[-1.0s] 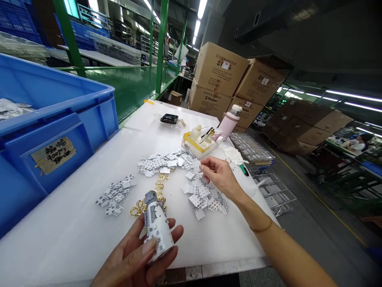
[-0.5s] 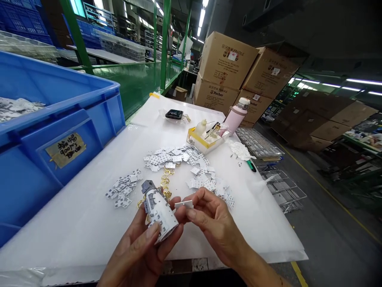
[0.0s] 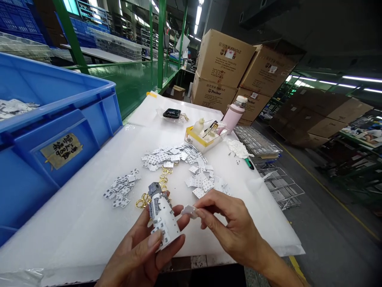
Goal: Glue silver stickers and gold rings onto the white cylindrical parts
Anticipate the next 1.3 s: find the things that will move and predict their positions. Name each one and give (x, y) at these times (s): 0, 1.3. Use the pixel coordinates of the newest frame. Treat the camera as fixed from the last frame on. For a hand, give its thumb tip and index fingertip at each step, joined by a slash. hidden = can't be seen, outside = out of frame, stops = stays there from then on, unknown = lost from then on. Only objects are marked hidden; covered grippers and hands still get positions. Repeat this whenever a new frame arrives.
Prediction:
silver patterned sticker piece: (189, 211) (172, 229)
right hand: (197, 214)/(193, 217) (195, 245)/(173, 233)

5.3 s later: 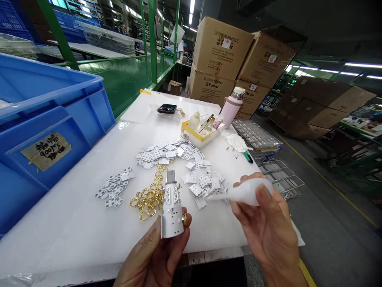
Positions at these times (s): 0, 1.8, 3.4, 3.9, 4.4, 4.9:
white cylindrical part with grey top: hidden (175, 207) hidden hidden (91, 220) (131, 205)
white glue squeeze bottle: (249, 192) (234, 210) (252, 176) (241, 177) stops
small silver sticker piece: hidden hidden hidden hidden (131, 169) (152, 208)
right hand: (257, 184)/(250, 195) (230, 198)/(223, 201) (240, 175)/(249, 174) (154, 184)/(153, 189) (135, 174)/(134, 179) (149, 207)/(161, 212)

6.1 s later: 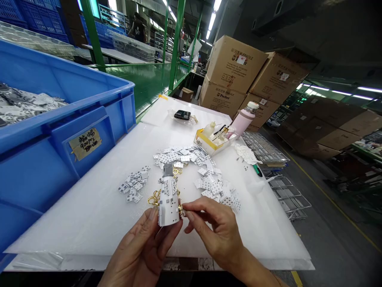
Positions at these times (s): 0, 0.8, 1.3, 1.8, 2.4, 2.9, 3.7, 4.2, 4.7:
white cylindrical part with grey top: (168, 197) (176, 198) (177, 198) (178, 199) (180, 200) (183, 197) (181, 211) (182, 218) outside
left hand: (162, 208)/(164, 201) (171, 208)/(172, 210) (174, 209)/(173, 211) (175, 207)/(174, 211) (179, 212)/(171, 219) (180, 219)/(171, 215) (182, 230)/(179, 220) (171, 237)/(162, 219) unknown
right hand: (187, 215)/(182, 211) (192, 212)/(187, 209) (194, 213)/(186, 210) (194, 218)/(183, 214) (185, 221)/(190, 203) (183, 220)/(184, 200) (211, 203)/(203, 203) unknown

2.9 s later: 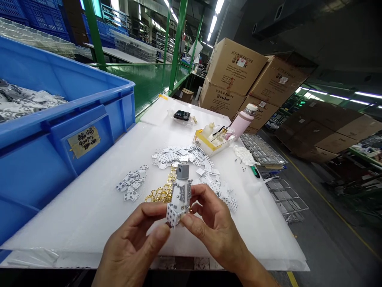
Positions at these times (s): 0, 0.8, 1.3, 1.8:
white cylindrical part with grey top: (180, 196) (178, 210) (179, 217) outside
left hand: (177, 218)/(168, 214) (179, 229)/(175, 219) (167, 235)/(159, 218) unknown
right hand: (179, 219)/(181, 199) (207, 202)/(200, 202) unknown

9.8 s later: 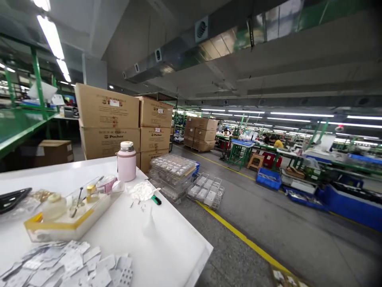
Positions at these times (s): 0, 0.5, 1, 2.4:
white glue squeeze bottle: (150, 226) (150, 226) (150, 226) (163, 211)
crumpled white tissue: (142, 191) (142, 191) (142, 191) (147, 207)

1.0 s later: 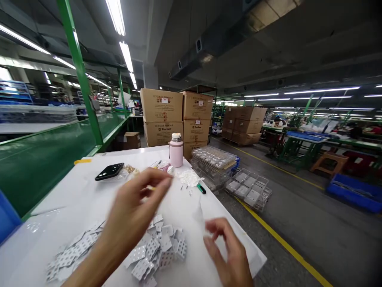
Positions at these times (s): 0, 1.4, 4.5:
white glue squeeze bottle: (199, 212) (209, 196) (205, 233)
crumpled white tissue: (189, 178) (195, 190) (174, 195)
left hand: (167, 186)/(167, 181) (194, 190)/(192, 191) outside
right hand: (204, 237)/(200, 227) (204, 197)/(200, 196) (196, 242)/(192, 234)

